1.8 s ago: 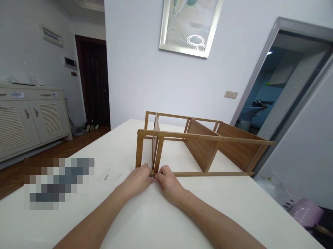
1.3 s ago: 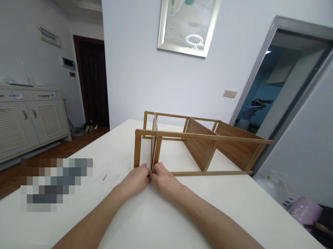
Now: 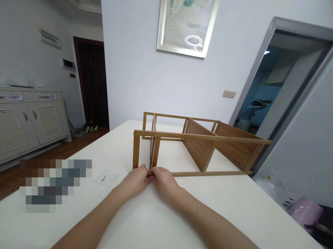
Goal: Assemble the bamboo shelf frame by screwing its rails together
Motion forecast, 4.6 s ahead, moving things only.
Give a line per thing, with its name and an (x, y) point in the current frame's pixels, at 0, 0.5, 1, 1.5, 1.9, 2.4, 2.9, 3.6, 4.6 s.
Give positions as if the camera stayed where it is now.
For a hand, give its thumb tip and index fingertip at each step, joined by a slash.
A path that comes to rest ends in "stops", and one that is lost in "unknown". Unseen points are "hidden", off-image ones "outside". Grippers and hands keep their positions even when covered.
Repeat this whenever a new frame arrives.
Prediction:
small silver hex key: (149, 176) (151, 177) (152, 178) (155, 176) (191, 174) (192, 175) (187, 178) stops
left hand: (151, 176)/(149, 179) (150, 176)/(146, 180) (147, 177)/(146, 180) (132, 169)/(136, 172) (143, 165)/(146, 167) (179, 172)/(181, 172) (175, 174)/(177, 177) (182, 179)/(180, 177) (184, 179)/(180, 178)
right hand: (154, 175)/(150, 175) (153, 174)/(154, 178) (155, 177)/(156, 181) (160, 175)/(157, 178) (195, 174)/(190, 177) (196, 176)/(192, 178) (192, 180)/(187, 180) (193, 181)/(187, 183) (190, 178)/(188, 179)

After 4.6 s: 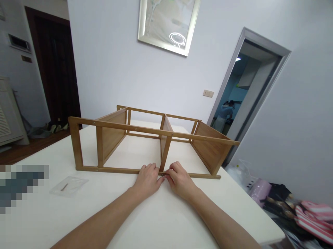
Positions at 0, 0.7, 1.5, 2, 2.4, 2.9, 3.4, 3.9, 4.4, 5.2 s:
small silver hex key: (164, 175) (164, 175) (167, 173) (183, 132) (177, 131) (177, 133) (180, 131) (177, 133) (179, 135) (172, 134)
left hand: (163, 175)/(159, 175) (164, 175)/(158, 175) (167, 164)/(165, 164) (176, 134)/(175, 131) (175, 135)/(174, 133) (175, 134)/(174, 132) (173, 135)/(175, 133) (173, 134)/(175, 132) (175, 134)/(174, 133) (168, 135)/(170, 132)
right hand: (168, 174)/(166, 176) (171, 180)/(169, 182) (174, 175)/(170, 176) (193, 136)/(185, 131) (184, 134)/(177, 131) (183, 136)/(175, 134) (184, 132)/(175, 134) (182, 131)/(177, 131) (182, 136)/(179, 135) (177, 133)/(173, 136)

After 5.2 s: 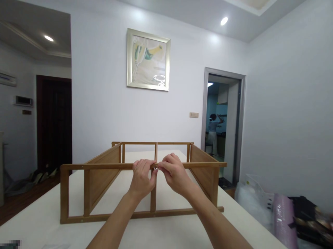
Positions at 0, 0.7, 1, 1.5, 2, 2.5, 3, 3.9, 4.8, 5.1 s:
small silver hex key: (157, 167) (212, 187) (210, 190) (210, 188) (205, 186) (203, 185) (202, 185) (204, 185) (203, 186) (201, 181)
bamboo shelf frame: (155, 175) (143, 177) (145, 179) (148, 179) (143, 180) stops
left hand: (155, 168)/(156, 164) (131, 160)/(128, 168) (138, 157)/(137, 159) (204, 190)/(206, 178) (203, 188)/(203, 179) (202, 187)/(204, 180) stops
right hand: (161, 165)/(158, 169) (219, 192)/(214, 189) (218, 196)/(212, 192) (220, 195)/(213, 190) (217, 190)/(207, 189) (215, 188)/(206, 189) (214, 185)/(205, 191) (214, 183)/(203, 185) (212, 182)/(204, 188) (213, 182)/(206, 192)

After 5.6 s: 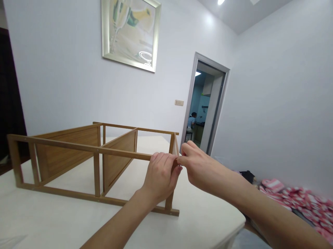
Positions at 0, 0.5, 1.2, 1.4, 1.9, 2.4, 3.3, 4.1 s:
small silver hex key: (178, 161) (181, 164) (182, 166) (182, 165) (185, 175) (176, 211) (171, 207) (172, 207)
left hand: (178, 165)/(179, 163) (178, 164)/(180, 162) (179, 163)/(180, 160) (178, 163)/(180, 160) (172, 175)/(177, 169) (162, 209)/(166, 211) (168, 207)/(165, 205) (168, 207)/(166, 205)
right hand: (191, 164)/(184, 171) (189, 160)/(185, 169) (190, 167)/(185, 172) (191, 167)/(183, 168) (196, 177)/(187, 177) (184, 213)/(177, 216) (180, 207)/(172, 211) (180, 210)/(174, 214)

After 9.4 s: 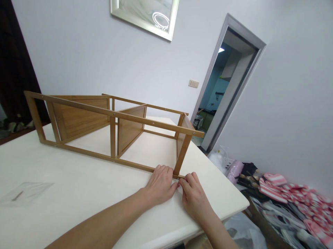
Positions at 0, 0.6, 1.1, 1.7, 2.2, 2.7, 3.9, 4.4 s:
left hand: (176, 181)/(173, 178) (177, 181)/(172, 178) (177, 181)/(172, 178) (177, 181)/(172, 178) (176, 180)/(172, 178) (176, 180)/(172, 179) (180, 180)/(173, 178) (170, 175)/(173, 178)
right hand: (186, 185)/(178, 187) (184, 182)/(179, 185) (184, 182)/(179, 186) (181, 181)/(181, 180) (180, 181)/(178, 182) (181, 181)/(179, 183) (185, 179)/(183, 179) (187, 181)/(183, 182)

